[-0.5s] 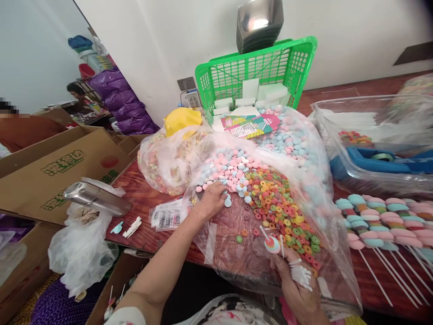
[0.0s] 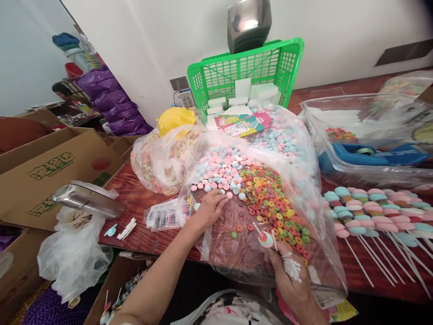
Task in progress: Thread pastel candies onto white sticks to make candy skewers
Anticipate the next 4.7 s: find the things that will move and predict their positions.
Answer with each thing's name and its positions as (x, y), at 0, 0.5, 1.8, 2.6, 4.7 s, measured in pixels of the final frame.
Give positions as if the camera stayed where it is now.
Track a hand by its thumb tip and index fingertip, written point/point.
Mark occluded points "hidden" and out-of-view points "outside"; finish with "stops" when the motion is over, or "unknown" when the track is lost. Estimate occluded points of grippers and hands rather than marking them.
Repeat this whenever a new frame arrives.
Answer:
bundle of white sticks: (292, 267) (295, 260) (272, 250) (271, 249) (276, 249)
candy skewer with blue top: (265, 239) (267, 237) (259, 232) (258, 233) (256, 236)
blue pastel candy: hidden (225, 203) (240, 209) (241, 209) (244, 215)
left hand: (226, 200)/(230, 201) (226, 205)/(229, 202) (243, 211)/(241, 199) (244, 211)/(241, 201) (244, 221)/(248, 215)
right hand: (270, 250)/(265, 253) (270, 247)/(266, 256) (278, 257)/(265, 240) (276, 255)/(263, 245) (263, 252)/(256, 249)

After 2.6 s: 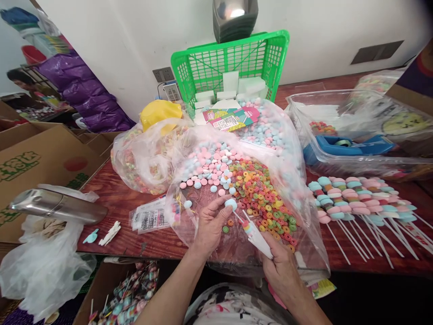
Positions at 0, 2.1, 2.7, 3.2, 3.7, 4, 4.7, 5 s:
bundle of white sticks: (260, 241) (264, 241) (278, 252) (296, 240) (340, 266) (329, 260) (316, 245) (292, 255)
candy skewer with blue top: (247, 227) (246, 230) (255, 234) (265, 220) (293, 230) (288, 226) (280, 220) (262, 230)
blue pastel candy: (231, 205) (234, 211) (250, 224) (264, 211) (299, 225) (290, 219) (280, 212) (258, 222)
left hand: (233, 207)/(231, 197) (234, 217)/(237, 210) (251, 241)/(262, 230) (212, 189)/(221, 187) (220, 198)/(225, 200) (235, 197)/(235, 197) (230, 207)/(232, 214) (233, 214)/(236, 216)
right hand: (265, 246)/(252, 238) (253, 245)/(246, 242) (257, 248)/(253, 246) (265, 232)/(261, 239) (284, 237)/(280, 246) (283, 237)/(281, 236) (278, 235)/(273, 234) (266, 245)/(261, 246)

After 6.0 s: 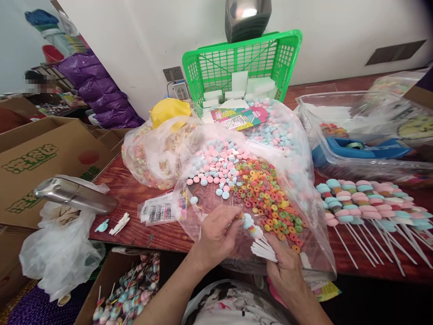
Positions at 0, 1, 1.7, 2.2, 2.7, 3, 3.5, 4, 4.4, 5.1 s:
bundle of white sticks: (265, 249) (300, 263) (292, 259) (290, 259) (307, 258) (272, 245) (272, 246) (273, 249) (272, 254) (274, 249)
candy skewer with blue top: (252, 227) (267, 234) (262, 231) (260, 231) (271, 229) (254, 226) (257, 227) (256, 232) (255, 236) (253, 239)
blue pastel candy: (248, 220) (266, 230) (260, 228) (257, 228) (271, 226) (250, 221) (252, 222) (252, 226) (252, 232) (248, 231)
blue pastel candy: hidden hidden (222, 185) (223, 188) (220, 191) (230, 202) (239, 201) (241, 207) (238, 216) (238, 217)
small fruit ring candy: (242, 217) (266, 226) (258, 225) (255, 224) (271, 222) (246, 217) (249, 219) (248, 222) (249, 228) hidden
left hand: (240, 223)/(243, 208) (234, 197)/(238, 194) (223, 188)/(226, 185) (224, 190)/(224, 189) (225, 195)/(224, 189) (237, 209)/(233, 196) (240, 203)/(237, 191) (243, 211)/(240, 198) (242, 221)/(239, 206) (238, 222)/(241, 212)
right hand: (270, 250)/(256, 235) (269, 242)/(263, 251) (266, 242)/(257, 236) (266, 242)/(258, 242) (271, 240)/(266, 247) (264, 245)/(260, 253) (270, 247)/(259, 238) (268, 250)/(258, 244) (271, 258)/(260, 246) (263, 253)/(258, 260)

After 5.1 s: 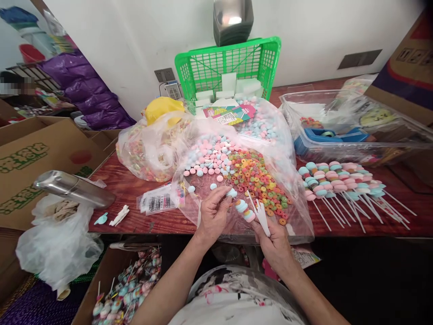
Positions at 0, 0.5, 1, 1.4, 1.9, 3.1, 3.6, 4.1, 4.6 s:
bundle of white sticks: (262, 218) (270, 217) (270, 213) (268, 212) (255, 213) hidden (261, 226) (251, 227) (255, 225)
candy skewer with blue top: (244, 210) (248, 207) (248, 202) (248, 199) (244, 200) (343, 163) stops
blue pastel candy: (241, 207) (244, 202) (245, 199) (246, 197) hidden hidden hidden hidden hidden
blue pastel candy: (231, 192) (235, 190) (237, 187) (238, 186) (240, 191) (339, 157) stops
left hand: (231, 198)/(234, 188) (237, 192)/(235, 185) (238, 187)/(239, 181) (236, 190)/(235, 180) (243, 189)/(245, 184) (231, 194)/(236, 195) (217, 188)/(219, 188) (218, 177)/(221, 181) (214, 189)/(213, 192)
right hand: (253, 223)/(250, 229) (254, 217)/(247, 218) (255, 216)/(249, 211) stops

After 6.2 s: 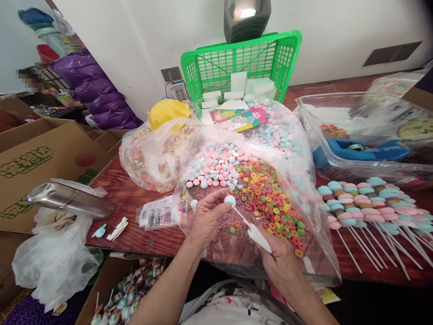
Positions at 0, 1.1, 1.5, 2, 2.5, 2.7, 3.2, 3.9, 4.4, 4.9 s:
bundle of white sticks: (259, 238) (269, 246) (273, 239) (279, 240) (289, 233) (311, 243) (295, 244) (293, 240) stops
white stick with pink and blue candy: (244, 218) (249, 226) (254, 224) (259, 226) (267, 218) (275, 221) (265, 225) (264, 222) stops
blue pastel candy: (229, 201) (236, 208) (242, 206) (248, 211) (268, 222) (275, 226) (264, 229) stops
left hand: (232, 205)/(228, 192) (235, 216)/(245, 210) (243, 213)/(248, 204) (250, 221)/(254, 207) (254, 223)/(256, 204) (251, 222)/(259, 216) (231, 188)/(234, 189) (227, 194)/(229, 195) (226, 190)/(226, 194) (223, 210)/(231, 207)
right hand: (261, 240)/(247, 240) (264, 244)/(247, 241) (261, 242)/(251, 234) (263, 241)/(252, 233) (271, 235)/(261, 237) (275, 237)/(265, 237) (262, 235)/(253, 243) (263, 235)/(254, 239) (262, 235)/(255, 246) (263, 236)/(257, 249)

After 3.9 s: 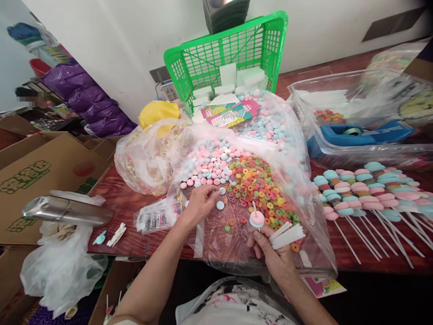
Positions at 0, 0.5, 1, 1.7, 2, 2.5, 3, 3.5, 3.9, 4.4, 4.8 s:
bundle of white sticks: (286, 236) (286, 235) (286, 236) (277, 241) (261, 241) (260, 246) (259, 239) (299, 232) (296, 232) (273, 236) (261, 238)
white stick with pink and blue candy: (256, 219) (256, 219) (257, 219) (249, 223) (242, 223) (242, 226) (245, 223) (270, 214) (268, 216) (253, 219) (248, 222)
blue pastel candy: (256, 223) (256, 224) (257, 224) (249, 228) (243, 228) (244, 229) (246, 227) (271, 219) (269, 221) (253, 224) hidden
blue pastel candy: (220, 205) (220, 205) (221, 206) (220, 206) (222, 202) (227, 206) (230, 203) hidden hidden hidden hidden
left hand: (220, 193)/(222, 194) (218, 189)/(219, 193) (216, 210)/(224, 206) (224, 209)/(222, 199) (224, 208)/(217, 194) (228, 212)/(228, 207) (233, 208)/(231, 198) (230, 200)/(229, 202) (234, 204)/(236, 203) (232, 201)/(231, 194) (230, 207)/(230, 198)
right hand: (255, 233)/(247, 237) (255, 233)/(249, 244) (255, 234)/(251, 247) (252, 238)/(248, 250) (255, 242)/(253, 261) (258, 246)/(243, 242) (257, 242)/(242, 235) (274, 234)/(266, 230) (273, 235)/(264, 233) (263, 239)/(252, 233) (268, 244)/(250, 232)

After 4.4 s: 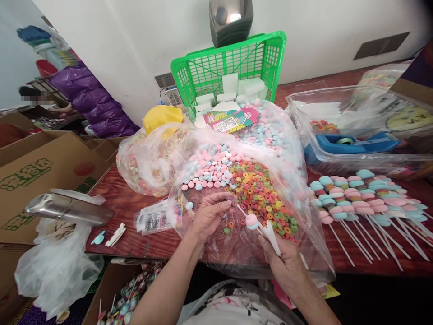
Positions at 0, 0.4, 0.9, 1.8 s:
bundle of white sticks: (271, 237) (259, 240) (259, 239) (264, 238)
right hand: (262, 240)/(251, 234) (267, 245)/(249, 233) (270, 249)/(250, 232) (268, 245)/(253, 233)

